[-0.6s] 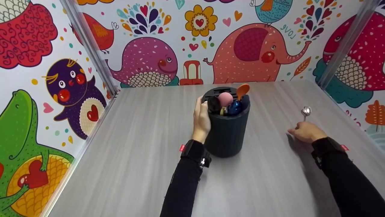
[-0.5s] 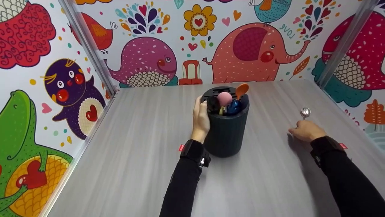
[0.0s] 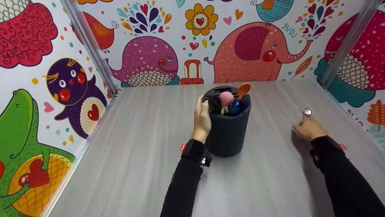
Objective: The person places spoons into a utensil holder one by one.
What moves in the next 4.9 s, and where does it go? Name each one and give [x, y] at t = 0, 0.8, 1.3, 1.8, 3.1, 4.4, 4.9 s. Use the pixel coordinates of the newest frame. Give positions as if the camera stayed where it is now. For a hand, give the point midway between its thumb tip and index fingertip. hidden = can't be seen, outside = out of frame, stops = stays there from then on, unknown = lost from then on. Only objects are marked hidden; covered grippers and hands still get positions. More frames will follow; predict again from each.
silver metal spoon: [307, 116] [307, 116] [300, 121] [301, 127] hidden [279, 79] [269, 62]
right hand: [298, 125] [298, 130] [303, 132] [304, 139] unknown

